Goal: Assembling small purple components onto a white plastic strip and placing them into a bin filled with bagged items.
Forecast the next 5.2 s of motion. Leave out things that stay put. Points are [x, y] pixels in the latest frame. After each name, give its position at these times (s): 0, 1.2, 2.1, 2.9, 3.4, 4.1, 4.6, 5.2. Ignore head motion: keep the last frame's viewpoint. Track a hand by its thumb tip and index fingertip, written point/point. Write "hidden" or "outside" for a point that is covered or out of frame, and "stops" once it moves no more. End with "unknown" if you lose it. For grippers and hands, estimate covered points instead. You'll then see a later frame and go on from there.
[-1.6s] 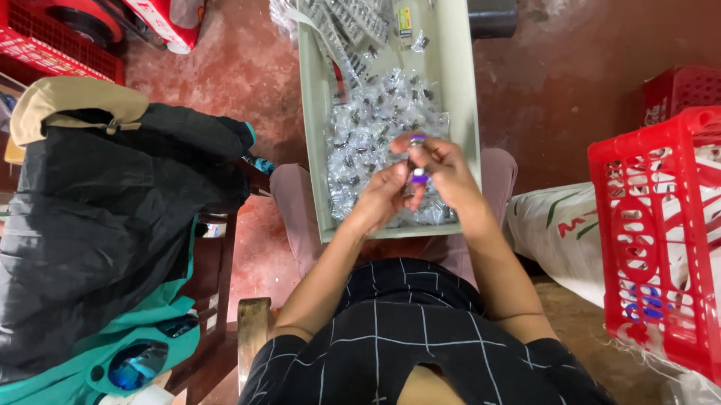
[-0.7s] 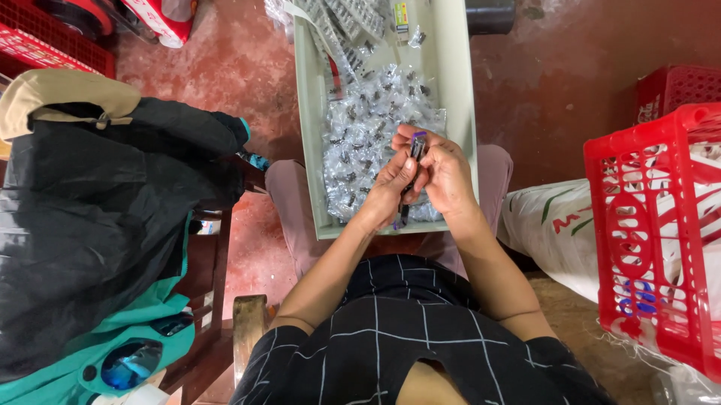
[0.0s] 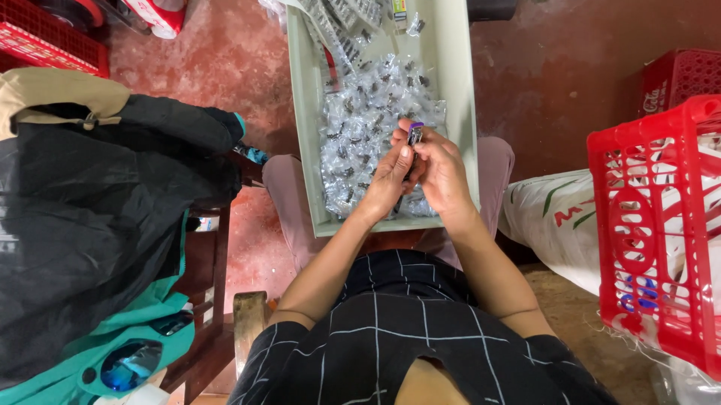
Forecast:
silver stapler with purple ends: [412, 151] [434, 158] [385, 149] [334, 129] [335, 123] [338, 116] [335, 120] [341, 126]
left hand: [406, 145]/[424, 155] [424, 151]/[433, 145] [381, 125]/[402, 115] [336, 129]/[348, 123] [335, 126]/[348, 121] [336, 121]/[349, 114] [334, 123]/[348, 117] [339, 129]/[353, 123]
right hand: [417, 145]/[405, 121] [486, 115]/[461, 101] [457, 100]/[444, 88] outside [406, 8]/[411, 7] [398, 6]/[405, 4] stops

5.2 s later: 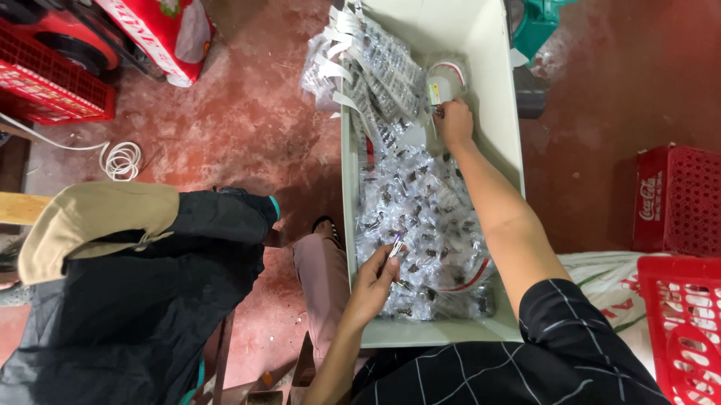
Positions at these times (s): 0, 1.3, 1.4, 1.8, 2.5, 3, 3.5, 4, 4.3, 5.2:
silver stapler with purple ends: [393, 252] [395, 261] [393, 266] [429, 284] [447, 279] [454, 285] [465, 334] [461, 344] [452, 341] [448, 309]
small strip of staples: hidden [471, 94] [484, 111] [471, 241] [495, 270] [512, 291] [541, 316] hidden hidden hidden
left hand: [393, 257]/[406, 249] [398, 263]/[409, 253] [397, 264]/[407, 256] [454, 265]/[447, 254] [465, 281]/[455, 273] [472, 286]/[463, 279] [480, 311]/[482, 292] [474, 320]/[491, 310] [464, 317]/[480, 306] [448, 291]/[458, 280]
right hand: [437, 116]/[440, 111] [457, 100]/[464, 84] [464, 116]/[468, 102] [465, 247]/[461, 234] [488, 285]/[490, 276] [515, 297]/[515, 288] [547, 312]/[543, 309] [516, 330]/[502, 335] [494, 339]/[478, 343] [463, 290]/[443, 298]

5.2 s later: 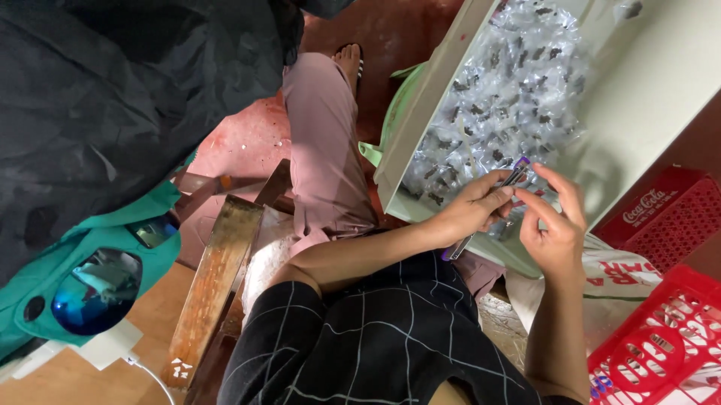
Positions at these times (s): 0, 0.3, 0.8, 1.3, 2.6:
silver stapler with purple ends: [491, 202] [495, 206] [497, 230] [495, 231] [579, 231]
left hand: [507, 186]/[521, 181] [512, 187]/[527, 185] [511, 205]/[529, 204] [511, 202]/[530, 199] [534, 279]/[571, 257]
right hand: [542, 193]/[515, 190] [530, 200]/[532, 187] [509, 226]/[532, 177] [536, 240]/[569, 214] [573, 232]/[597, 219]

